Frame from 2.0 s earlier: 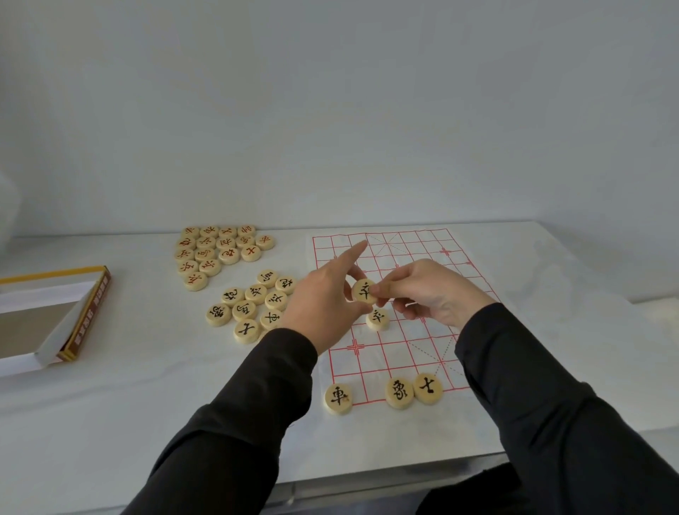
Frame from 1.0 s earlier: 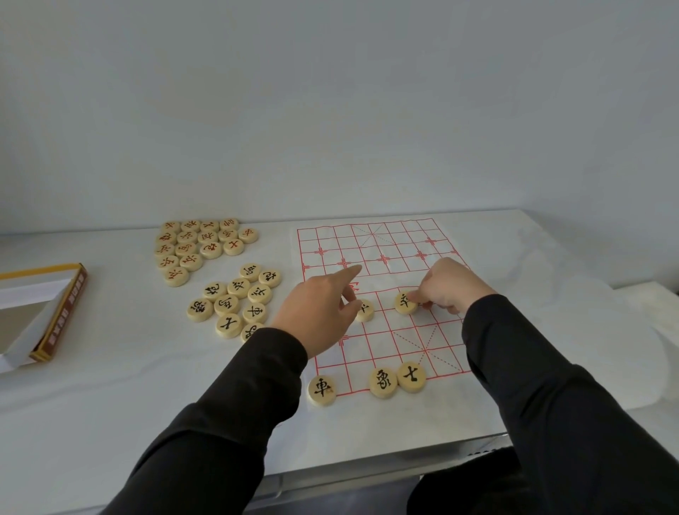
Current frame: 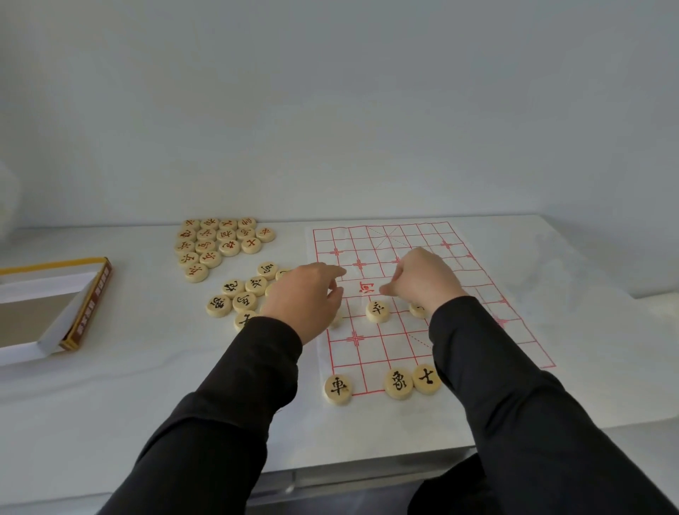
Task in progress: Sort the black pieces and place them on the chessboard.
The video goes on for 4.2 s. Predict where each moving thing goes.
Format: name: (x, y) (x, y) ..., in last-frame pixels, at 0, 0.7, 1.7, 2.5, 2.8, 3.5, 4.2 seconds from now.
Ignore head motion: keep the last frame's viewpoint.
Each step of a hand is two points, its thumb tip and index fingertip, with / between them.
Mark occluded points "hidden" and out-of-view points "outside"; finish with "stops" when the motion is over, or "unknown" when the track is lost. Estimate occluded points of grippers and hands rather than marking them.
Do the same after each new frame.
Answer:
round wooden black cannon piece: (256, 285) (256, 285) (256, 285) (256, 285) (241, 286) (240, 289) (298, 294)
round wooden black horse piece: (232, 288) (226, 287) hidden (252, 281) stops
round wooden black chariot piece: (270, 310) (270, 310) (266, 330) (245, 319) (245, 319) (245, 319) hidden
round wooden black soldier piece: (281, 276) (277, 276) (259, 293) (251, 300) (251, 300) (251, 300) hidden
round wooden black cannon piece: (267, 270) (267, 270) (252, 284) (275, 285) (270, 286) (267, 283) hidden
left hand: (342, 275)/(347, 255) (268, 353)/(235, 274) (226, 357)/(208, 284) (203, 311)/(208, 255) (203, 292)/(226, 263) (229, 290)/(224, 276) (282, 298)/(290, 253)
right hand: (378, 284)/(396, 276) (284, 281)/(271, 256) (241, 303)/(237, 275) (260, 330)/(257, 264) (259, 326)/(255, 270) (282, 278)/(276, 248) (281, 291)/(287, 298)

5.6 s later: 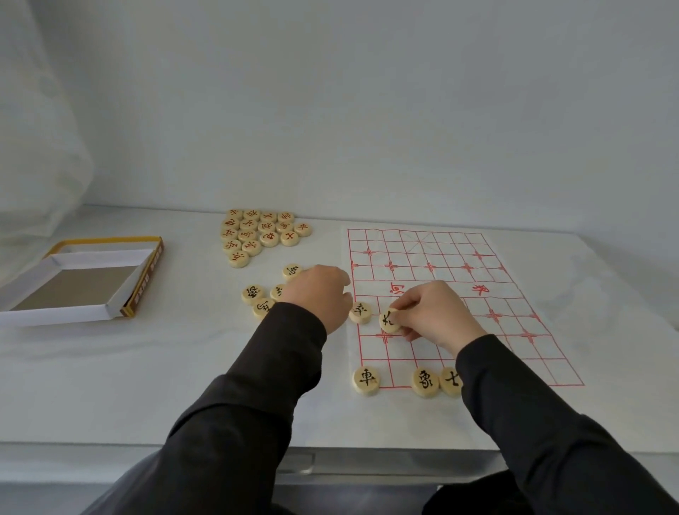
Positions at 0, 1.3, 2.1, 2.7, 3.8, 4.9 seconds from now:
round wooden black cannon piece: (390, 321) (389, 350) (388, 331) (386, 332) hidden hidden
round wooden black soldier piece: (299, 290) (299, 290) (299, 290) (299, 290) (299, 290) (308, 302)
left hand: (348, 281)/(347, 272) (348, 279)/(345, 267) (344, 277)/(343, 264) (343, 277)/(342, 265) (269, 341)/(253, 269) (277, 347)/(265, 277)
right hand: (394, 315)/(389, 308) (375, 340)/(391, 328) (382, 328)/(375, 312) (371, 336)/(380, 316) (322, 301)/(300, 262) (317, 314)/(291, 264)

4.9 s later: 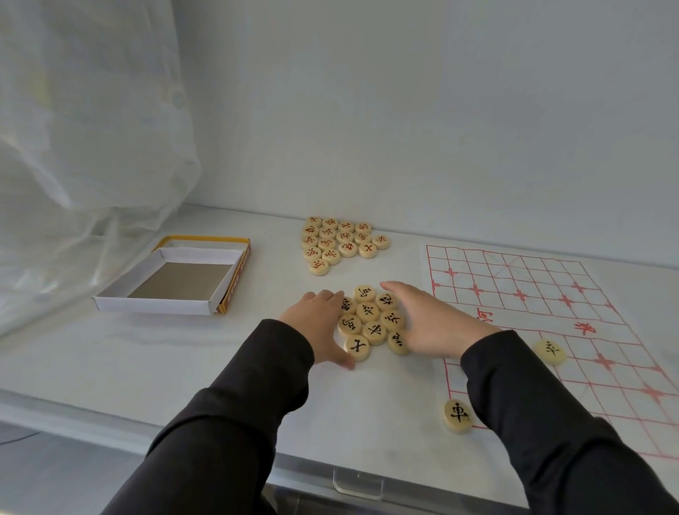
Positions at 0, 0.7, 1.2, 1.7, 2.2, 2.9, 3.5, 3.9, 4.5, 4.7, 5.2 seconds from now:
round wooden black general piece: (398, 342) (407, 333) (402, 333) (398, 333) (397, 336) (466, 333) (598, 396) (612, 417) (601, 437) stops
left hand: (359, 363)/(348, 288) (352, 350)/(346, 283) (346, 343)/(349, 282) (358, 348)/(355, 280) (371, 325)/(363, 274) (418, 331)/(423, 306) (514, 371)/(531, 359) (524, 387)/(541, 382) (508, 385)/(530, 382) (508, 379)/(528, 374) (508, 372)/(525, 368)
right hand: (401, 334)/(376, 278) (390, 339)/(378, 277) (417, 329)/(387, 290) (409, 330)/(388, 311) (404, 336)/(390, 323) (464, 336)/(458, 319) (570, 397)/(575, 374) (607, 408)/(594, 400) (593, 426)/(591, 421) (592, 423)/(584, 418) (588, 436)/(578, 409)

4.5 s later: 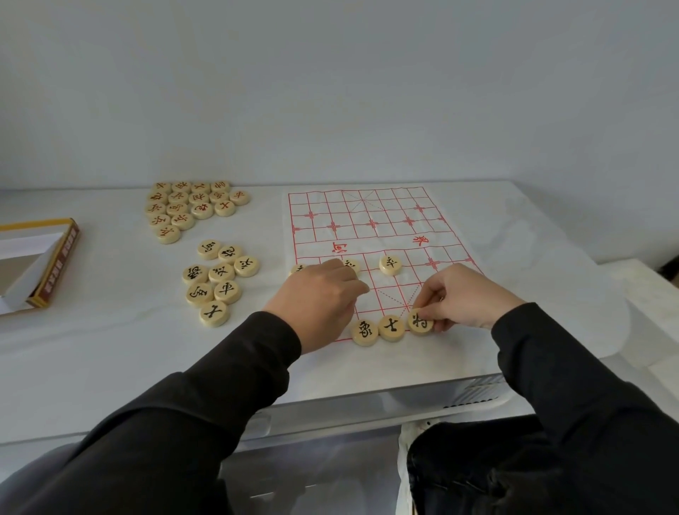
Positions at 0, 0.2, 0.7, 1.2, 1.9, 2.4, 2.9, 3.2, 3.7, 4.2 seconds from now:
round wooden black horse piece: (209, 248) (209, 248) (209, 248) (209, 248) (209, 248) (207, 266) (201, 264) (201, 264) (205, 262) (212, 251)
round wooden black horse piece: (199, 293) (199, 293) (199, 293) (199, 293) (199, 293) (195, 303) (193, 303) (202, 305) (217, 307) (217, 307)
round wooden black soldier piece: (246, 265) (246, 265) (246, 265) (245, 265) (244, 266) (236, 271) (258, 275) (249, 281) (251, 275) (253, 270)
round wooden black cannon piece: (229, 254) (229, 254) (229, 254) (229, 254) (227, 254) (227, 261) (226, 269) stops
left hand: (347, 300)/(363, 292) (346, 294)/(361, 286) (344, 289)/(358, 282) (285, 287)/(293, 288) (219, 338)/(191, 252) (216, 332)/(184, 257) (187, 325)/(173, 255) (189, 320)/(188, 258) (182, 317)/(178, 265) (213, 324)/(194, 260)
right hand: (416, 314)/(414, 311) (415, 312)/(410, 310) (410, 322)/(405, 304) (334, 282)/(331, 275) (249, 266)/(215, 234) (234, 260)/(211, 228) (251, 265)/(227, 232) (232, 267)/(220, 235) (195, 266)/(211, 259) (213, 253)/(212, 248)

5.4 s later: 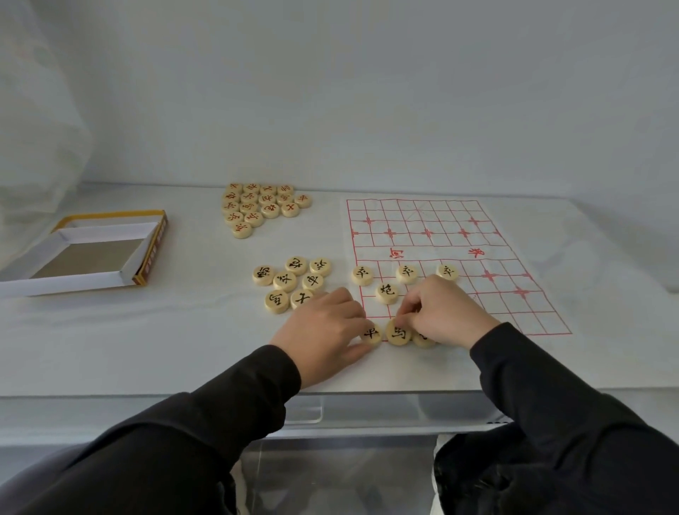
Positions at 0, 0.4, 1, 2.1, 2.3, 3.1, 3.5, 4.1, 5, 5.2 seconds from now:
round wooden black elephant piece: (263, 275) (263, 275) (263, 275) (263, 275) (263, 275) (268, 277) (270, 278) (273, 281) (260, 285) (261, 293)
left hand: (375, 340)/(366, 335) (378, 342)/(370, 336) (379, 341)/(374, 334) (382, 342)/(378, 334) (383, 345)/(375, 332) (311, 296)/(307, 260) (284, 312)/(273, 242) (273, 302)/(279, 247) (269, 287)/(257, 273) (264, 296)/(253, 282)
right hand: (392, 317)/(391, 320) (388, 321)/(392, 323) (389, 346)/(387, 321) (416, 348)/(392, 315) (413, 347)/(394, 313) (334, 268)/(319, 251) (322, 277)/(299, 241) (310, 286)/(294, 245) (318, 288)/(303, 263) (303, 297)/(296, 275)

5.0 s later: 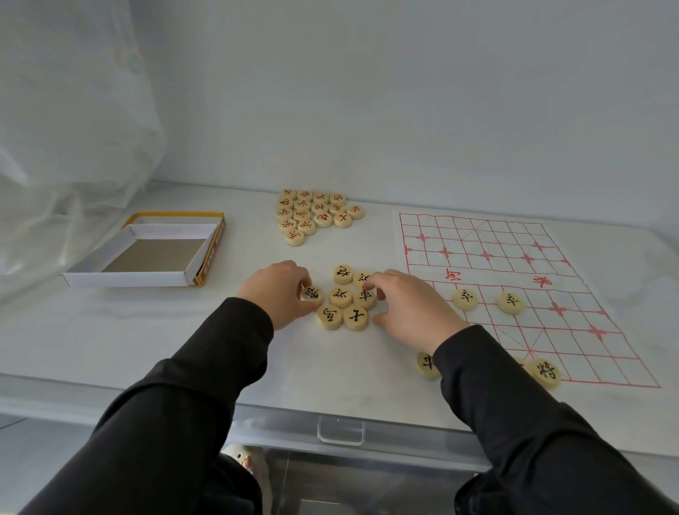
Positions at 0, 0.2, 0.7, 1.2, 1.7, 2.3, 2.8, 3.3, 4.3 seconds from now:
round wooden black advisor piece: (355, 316) (357, 316) (362, 329) (380, 294) (463, 309) (584, 341) (593, 367) (589, 375) (582, 380)
round wooden black elephant piece: (311, 295) (312, 304) (320, 311) (338, 319) (345, 319) (354, 319) stops
round wooden black horse piece: (329, 316) (329, 316) (335, 330) (363, 330) stops
left hand: (321, 299)/(309, 284) (316, 308)/(305, 292) (337, 338)/(327, 297) (356, 335)/(343, 302) (405, 303)/(399, 295) (528, 357)/(518, 351) (518, 307)/(517, 302) (528, 308)/(525, 304) (499, 296)/(494, 297)
right hand: (372, 306)/(358, 278) (357, 314)/(350, 290) (358, 336)/(352, 312) (370, 298)/(381, 305) (445, 299)/(445, 297) (575, 333)/(567, 321) (582, 351)/(583, 345) (580, 357)/(572, 350) (553, 320)/(539, 313)

